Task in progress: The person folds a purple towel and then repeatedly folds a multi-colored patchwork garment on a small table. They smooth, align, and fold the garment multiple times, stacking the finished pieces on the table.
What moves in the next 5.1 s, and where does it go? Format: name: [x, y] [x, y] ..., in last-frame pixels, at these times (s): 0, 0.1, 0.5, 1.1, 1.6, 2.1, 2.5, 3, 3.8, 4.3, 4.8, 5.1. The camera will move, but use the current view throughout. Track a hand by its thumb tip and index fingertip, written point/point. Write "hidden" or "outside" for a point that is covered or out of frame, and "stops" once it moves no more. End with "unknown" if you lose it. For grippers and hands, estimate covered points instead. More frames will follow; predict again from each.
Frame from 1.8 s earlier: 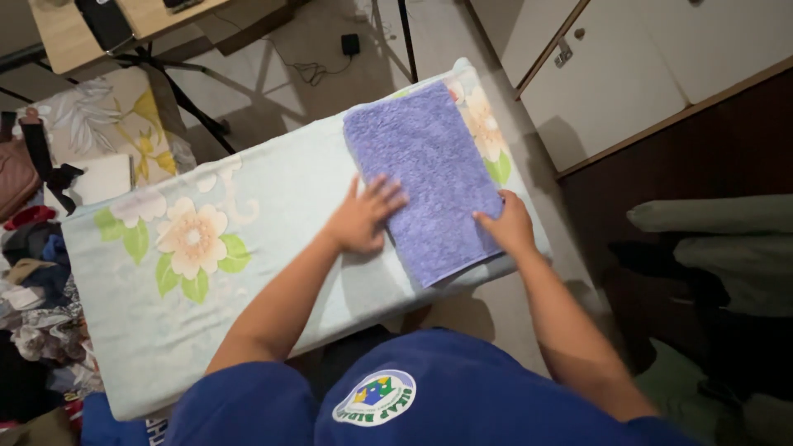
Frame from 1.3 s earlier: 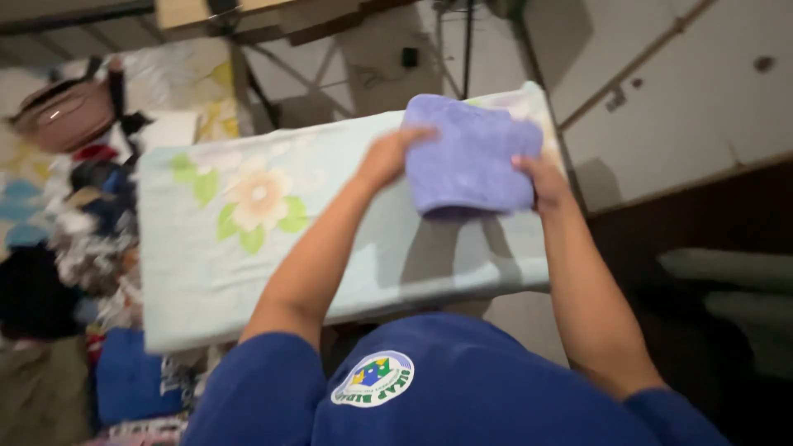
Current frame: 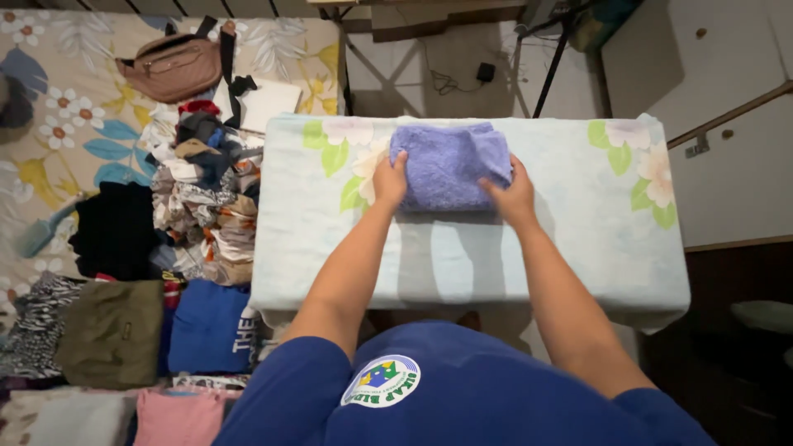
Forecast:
purple towel: [450, 167] [449, 159] [449, 171] [448, 185] [391, 209] [199, 407] outside outside outside stops
multi-colored patchwork garment: [208, 235] [208, 235] [208, 235] [208, 235] [208, 235] [208, 235] [208, 235] [208, 235] [208, 235] [258, 210] [258, 224] [230, 257]
left hand: [403, 149]/[398, 161] [401, 146]/[396, 158] [403, 156]/[393, 167] [447, 175]/[416, 147] [353, 239]/[362, 237] outside outside outside [241, 279]/[231, 268] [260, 206]/[247, 200] [280, 270]/[299, 274] [176, 284]/[218, 258]
right hand: [479, 180]/[502, 152] [492, 161]/[507, 142] [493, 162]/[503, 182] [476, 184]/[497, 189] [429, 191]/[430, 189] [239, 353]/[230, 352] outside outside/[114, 425] [257, 237]/[259, 230] [278, 197]/[276, 199] [237, 176]/[228, 195] [319, 284]/[284, 273]

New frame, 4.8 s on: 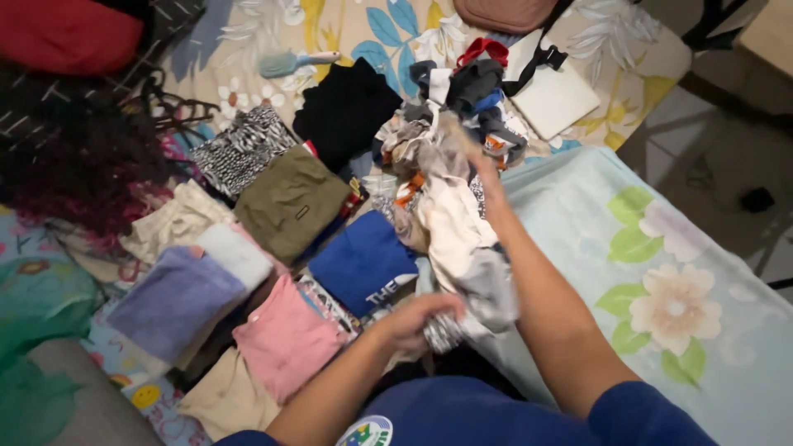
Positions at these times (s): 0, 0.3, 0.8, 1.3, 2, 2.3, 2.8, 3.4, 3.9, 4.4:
multi-colored patchwork garment: [456, 229] [429, 256] [547, 407] outside [642, 413] [619, 408] [638, 401] outside outside outside
left hand: [452, 301]/[458, 314] [379, 255]/[430, 265] [573, 325]/[616, 355] [700, 423]/outside [557, 349]/[574, 338] [497, 337]/[520, 324] [527, 357]/[515, 339] [600, 354]/[617, 347] [671, 370]/[683, 368] [736, 350]/[738, 336]
right hand: [474, 169]/[448, 175] [481, 358]/[453, 308] outside outside outside outside [632, 346]/[685, 315] [647, 394]/[669, 385] outside outside

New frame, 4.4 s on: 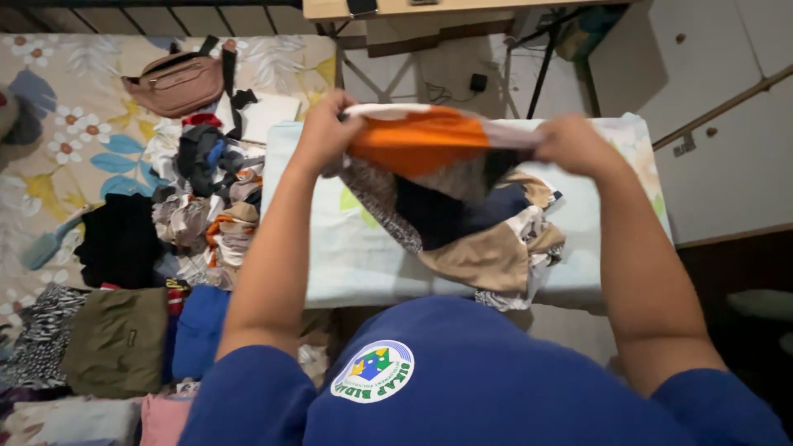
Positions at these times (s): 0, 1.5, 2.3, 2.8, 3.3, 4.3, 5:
multi-colored patchwork garment: [452, 204] [520, 195] [459, 176] [485, 156] [476, 173] [453, 174] [447, 151]
left hand: [353, 115]/[350, 108] [482, 243]/[468, 222] [317, 154]/[329, 155] [376, 68]/[359, 38] [375, 260]/[359, 239] [410, 199]/[400, 194] [370, 172]/[366, 154]
right hand: [537, 152]/[541, 147] [612, 31]/[601, 34] unknown

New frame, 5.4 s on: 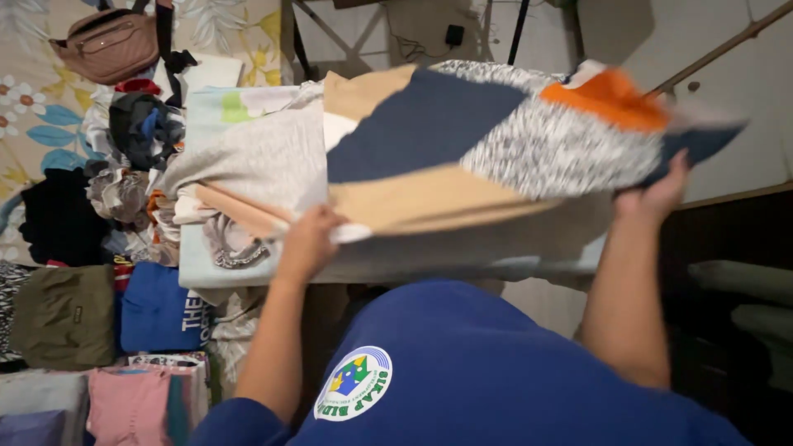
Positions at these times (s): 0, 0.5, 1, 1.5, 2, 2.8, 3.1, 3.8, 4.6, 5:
multi-colored patchwork garment: [409, 149] [423, 194] [436, 193] [416, 204] [415, 198] [450, 212] [448, 197] [421, 185] [413, 189] [411, 188]
left hand: [331, 235]/[343, 218] [373, 260]/[359, 255] [402, 111]/[401, 108] [422, 106]/[409, 107] [441, 90]/[435, 89] [598, 81]/[598, 77] [602, 123]/[614, 105] [386, 108]/[383, 106] [375, 116]/[371, 127] [353, 90]/[362, 86]
right hand: [684, 151]/[668, 125] [604, 234]/[608, 228] [563, 254]/[557, 253] [548, 268]/[547, 266] [536, 272]/[530, 283] [610, 277]/[592, 283] [605, 273]/[592, 281] [446, 278]/[441, 270] [444, 292]/[445, 281] [441, 297]/[440, 290]

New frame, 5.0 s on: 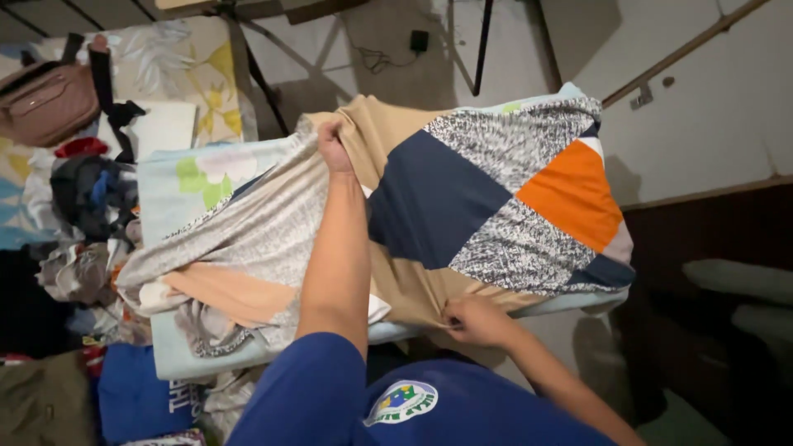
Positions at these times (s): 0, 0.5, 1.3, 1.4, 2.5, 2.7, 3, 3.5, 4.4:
multi-colored patchwork garment: [409, 217] [411, 219] [382, 231] [377, 233] [285, 246] [288, 256] [317, 249] [403, 212] [424, 201]
left hand: [337, 120]/[346, 115] [337, 152]/[315, 130] [281, 296]/[279, 297] [218, 291]/[207, 299] [130, 389]/[129, 379] [94, 387]/[98, 378] [214, 330]/[211, 297] [480, 281]/[478, 241] [492, 273]/[492, 250]
right hand: [453, 328]/[451, 320] [453, 324]/[457, 317] [375, 327]/[381, 312] [362, 316]/[371, 305] [132, 252]/[126, 243] [164, 190]/[162, 193] [282, 137]/[269, 141] [489, 79]/[475, 72] [489, 115]/[493, 107]

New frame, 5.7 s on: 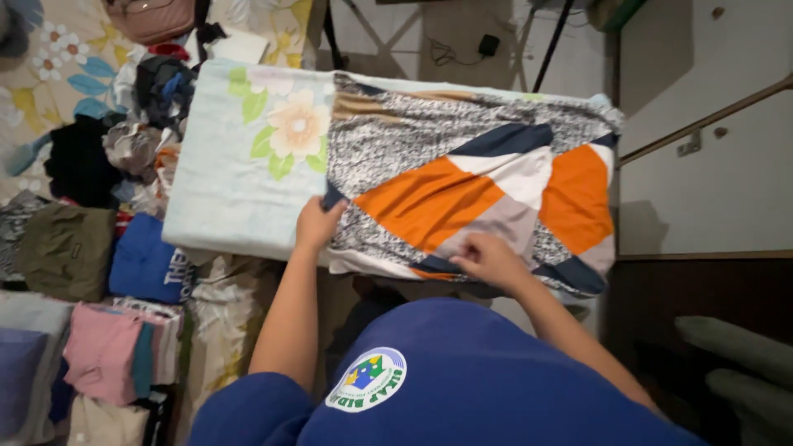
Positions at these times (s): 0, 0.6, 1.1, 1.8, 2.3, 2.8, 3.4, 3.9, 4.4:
multi-colored patchwork garment: [468, 186] [479, 200] [480, 202] [524, 200] [541, 208] [565, 201] [584, 212] [589, 209] [404, 95]
left hand: [346, 205]/[329, 207] [378, 119]/[364, 97] [386, 98]/[373, 98] [562, 60]/[553, 63] [626, 108]/[617, 104] [518, 182]/[498, 151] [550, 202]/[534, 202] [529, 157]/[540, 164] [325, 10]/[338, 23]
right hand: [455, 261]/[465, 254] [357, 283]/[346, 265] [368, 259]/[387, 253] [549, 281]/[565, 276] [618, 294]/[624, 287] [625, 234]/[631, 239] [646, 218]/[639, 216] [693, 189]/[675, 182] [499, 45]/[490, 40]

